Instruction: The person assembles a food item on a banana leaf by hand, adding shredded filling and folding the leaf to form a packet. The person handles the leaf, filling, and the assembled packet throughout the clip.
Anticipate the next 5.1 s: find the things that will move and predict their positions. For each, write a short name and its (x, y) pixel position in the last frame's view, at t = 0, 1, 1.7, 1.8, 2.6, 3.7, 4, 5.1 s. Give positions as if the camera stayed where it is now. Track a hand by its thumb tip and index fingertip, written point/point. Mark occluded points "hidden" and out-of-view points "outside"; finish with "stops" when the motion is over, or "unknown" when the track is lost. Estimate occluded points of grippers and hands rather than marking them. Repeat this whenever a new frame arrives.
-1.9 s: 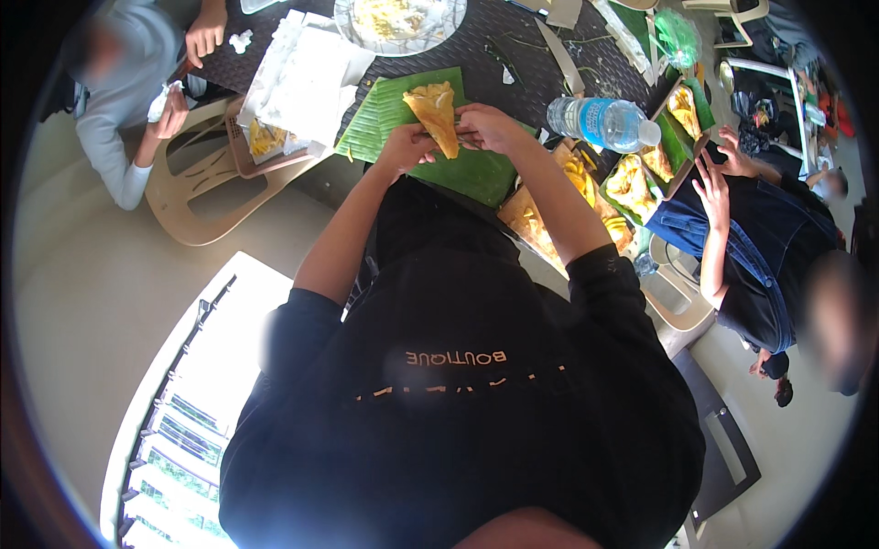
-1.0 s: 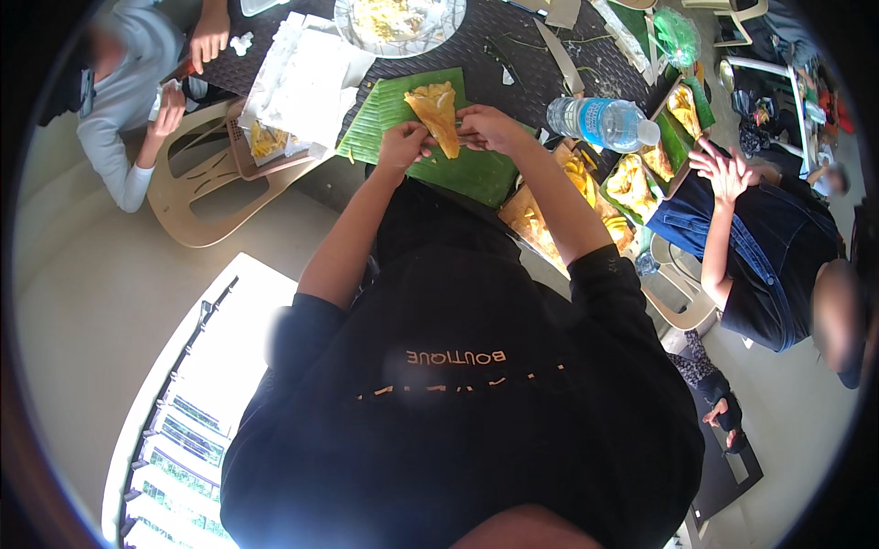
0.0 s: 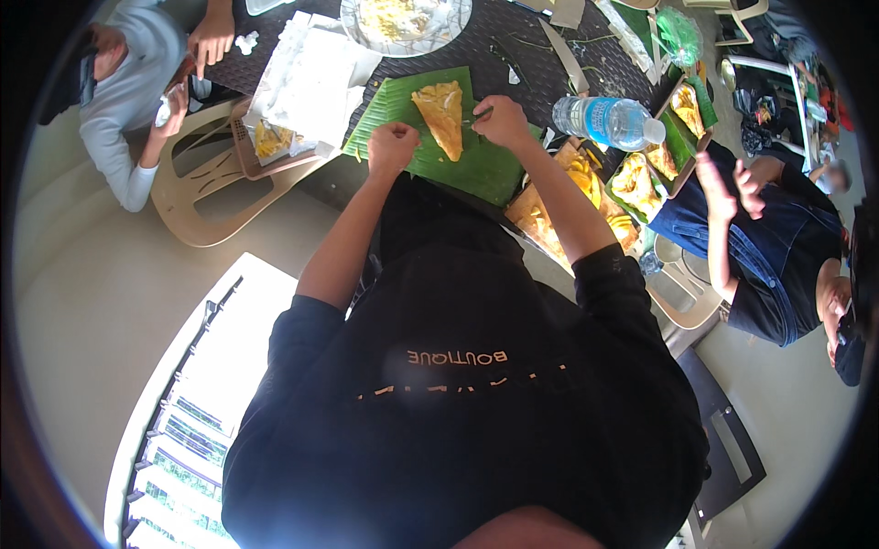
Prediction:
thin green leaf strip: (467, 121) hidden hidden hidden hidden (452, 152) (455, 134) (446, 139)
left hand: (412, 133)/(412, 136) (421, 120)/(414, 117) (435, 126)/(431, 118) (434, 126)/(431, 118) (430, 127)/(430, 121) (392, 140)/(388, 136) (442, 138)/(437, 132) (419, 142)/(420, 138)
right hand: (474, 126)/(477, 115) (446, 119)/(450, 112) (442, 125)/(444, 121) (442, 126)/(443, 120) (438, 125)/(441, 119) (433, 158)/(441, 132) (442, 145)/(437, 144) (467, 139)/(473, 139)

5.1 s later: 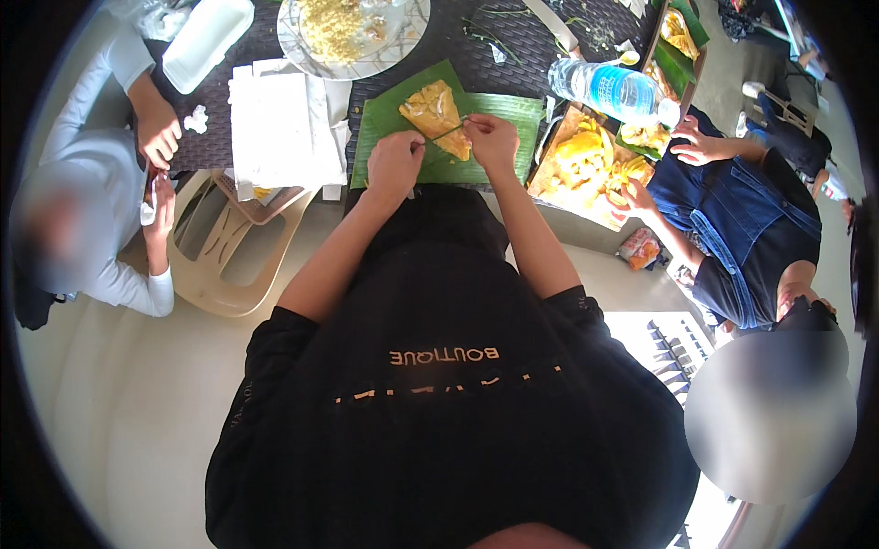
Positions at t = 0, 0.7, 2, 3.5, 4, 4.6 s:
thin green leaf strip: (445, 132) (441, 134) (434, 127) stops
left hand: (421, 147)/(420, 142) (420, 142)/(415, 138) (416, 136)/(409, 132) (418, 130)/(401, 130) stops
right hand: (465, 124)/(471, 120) (459, 128)/(460, 117) (457, 121)/(459, 114) (443, 119)/(446, 113) (441, 122)/(445, 111) (437, 125)/(442, 113)

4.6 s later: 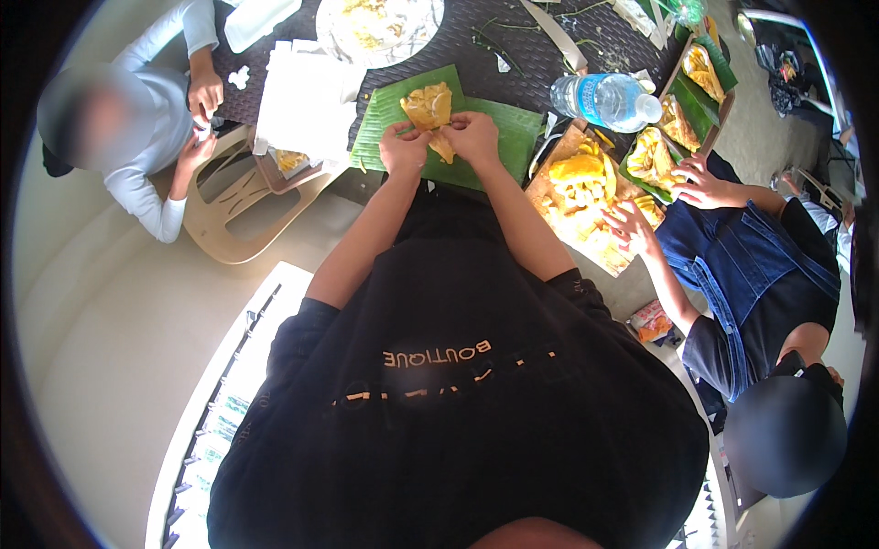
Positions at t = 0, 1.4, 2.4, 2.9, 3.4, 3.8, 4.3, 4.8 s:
thin green leaf strip: (435, 129) (432, 125) (433, 122) (433, 126) (432, 126) (431, 126) (459, 127) hidden
left hand: (431, 134)/(409, 125) (426, 126)/(410, 120) (426, 124)/(409, 111) (433, 128)/(407, 116) (423, 128)/(401, 119) (419, 131)/(402, 121) (391, 118)/(390, 105) (406, 113)/(413, 104)
right hand: (442, 129)/(451, 120) (438, 123)/(446, 120) (438, 121)/(439, 124) (440, 129)/(444, 129) (441, 129)/(451, 127) (443, 127)/(446, 128) (457, 148)/(464, 142) (438, 150)/(452, 145)

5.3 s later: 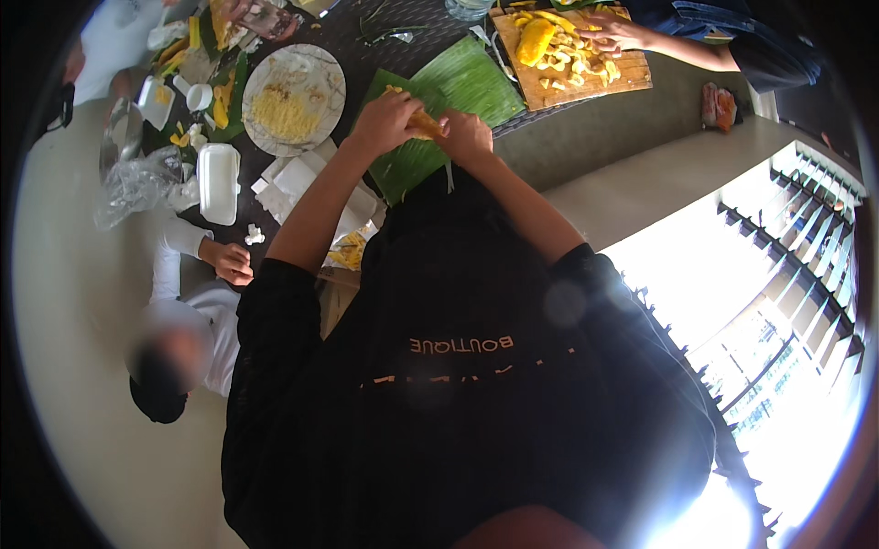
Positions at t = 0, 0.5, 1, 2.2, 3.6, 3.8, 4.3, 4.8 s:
folded triangular yellow crepe: (418, 121) (421, 127) (421, 125) (406, 112) (402, 117) (402, 117) (415, 129) (400, 121)
thin green leaf strip: (431, 104) (431, 104) (431, 104) (431, 104) (431, 104) (428, 107) (417, 114) (407, 120)
left hand: (415, 128)/(417, 111) (411, 129)/(410, 120) (410, 123)/(411, 117) (403, 139)/(401, 131) (400, 143)/(395, 146) (415, 124)/(408, 124) (408, 112)/(406, 111) (411, 104)/(410, 99)
right hand: (436, 138)/(440, 125) (433, 139)/(435, 126) (434, 130)/(435, 124) (433, 132)/(432, 121) (437, 111)/(430, 99) (437, 116)/(431, 104) (435, 130)/(427, 117) (420, 136)/(426, 123)

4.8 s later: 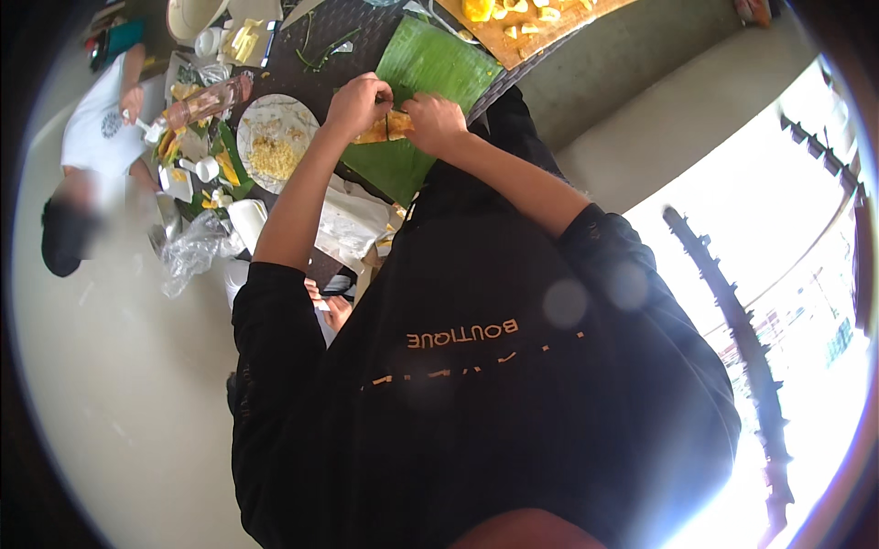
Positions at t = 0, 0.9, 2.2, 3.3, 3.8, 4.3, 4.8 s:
left hand: (388, 104)/(386, 99) (387, 115)/(386, 100) (377, 163)/(377, 159) (386, 98)/(390, 92) (387, 100)/(384, 90) (375, 110)/(373, 92) (373, 135)/(376, 98)
right hand: (409, 133)/(411, 117) (402, 132)/(405, 117) (411, 131)/(410, 115) (405, 125)/(399, 111) (394, 134)/(394, 115) stops

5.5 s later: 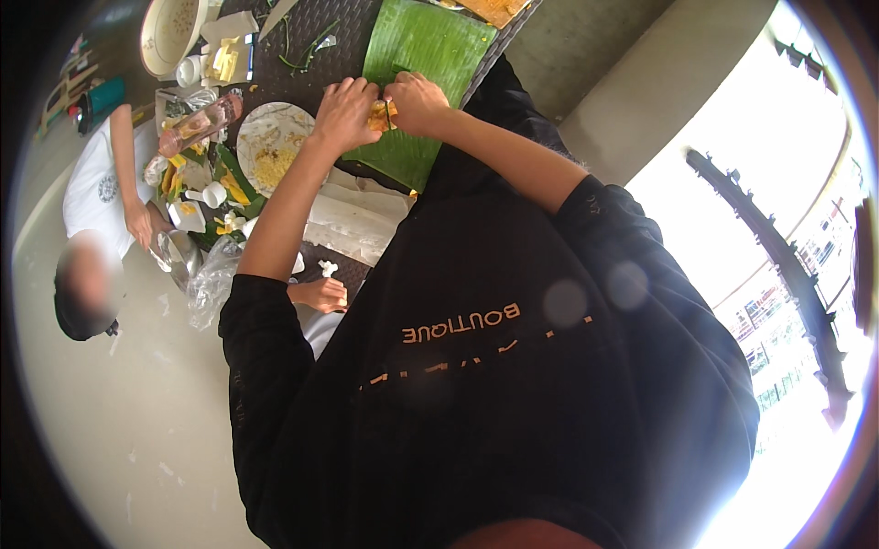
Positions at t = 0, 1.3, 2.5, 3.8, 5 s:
left hand: (373, 128)/(373, 96) (376, 129)/(378, 93) (387, 108)/(389, 92) (409, 141)/(407, 150) (449, 184)/(448, 184)
right hand: (396, 117)/(389, 100) (407, 115)/(410, 101) (407, 114)/(409, 99) (411, 79)/(403, 60) (424, 61)/(412, 43)

